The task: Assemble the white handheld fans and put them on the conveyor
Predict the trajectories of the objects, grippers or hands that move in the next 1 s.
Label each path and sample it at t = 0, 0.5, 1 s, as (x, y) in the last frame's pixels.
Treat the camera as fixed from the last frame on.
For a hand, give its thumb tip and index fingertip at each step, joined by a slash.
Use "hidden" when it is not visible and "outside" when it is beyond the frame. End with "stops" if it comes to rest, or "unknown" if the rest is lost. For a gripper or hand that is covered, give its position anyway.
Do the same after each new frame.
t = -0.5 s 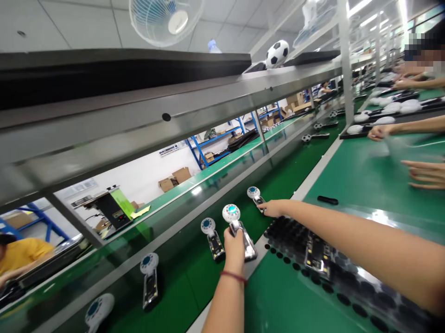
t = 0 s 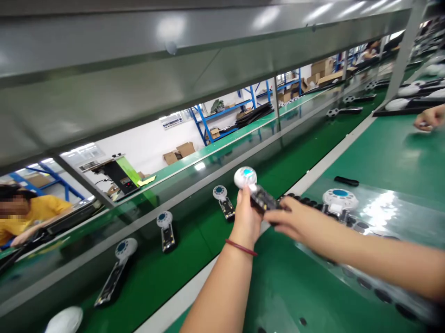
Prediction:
white handheld fan with blue hub: (248, 196) (255, 188) (255, 188)
white handheld fan with blue hub: (256, 191) (238, 315) (239, 320)
left hand: (247, 188)/(249, 190) (217, 279)/(250, 296) (227, 284)/(249, 298)
right hand: (280, 223)/(264, 218) outside outside

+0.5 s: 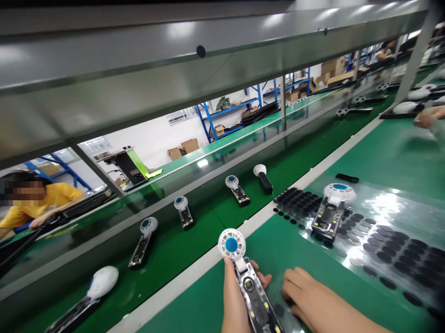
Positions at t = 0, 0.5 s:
left hand: (227, 252)/(254, 266) (236, 254)/(254, 268)
right hand: (302, 303)/(285, 304) (288, 301)/(291, 306)

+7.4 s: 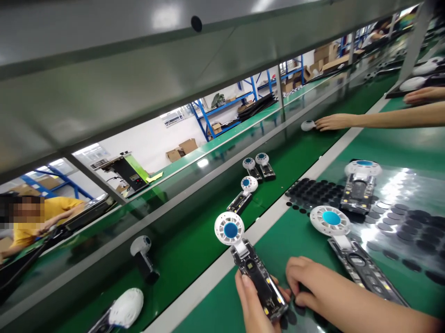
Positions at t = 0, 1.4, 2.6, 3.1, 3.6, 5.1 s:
white handheld fan with blue hub: (247, 261) (256, 261) hidden (239, 194) (243, 173) (256, 167)
white handheld fan with blue hub: (243, 194) (243, 194) (243, 194) (243, 194) (310, 146) (258, 271)
right hand: (307, 295)/(298, 296) (267, 259)/(269, 270) unknown

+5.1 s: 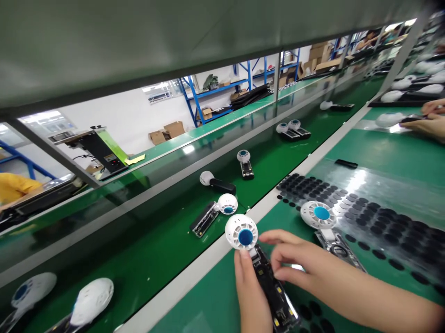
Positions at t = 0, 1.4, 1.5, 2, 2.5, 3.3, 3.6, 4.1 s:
white handheld fan with blue hub: (259, 266) (258, 266) (255, 267) (261, 269) (263, 253) (222, 197) stops
white handheld fan with blue hub: (214, 213) (214, 213) (214, 213) (214, 213) (214, 213) (214, 213) (281, 170) (258, 244)
right hand: (280, 271)/(287, 281) (268, 266)/(266, 273) (267, 264)/(266, 270) (273, 269)/(273, 275) (273, 254)/(267, 242) (346, 213)/(333, 209) (339, 255)/(321, 255) outside/(274, 300)

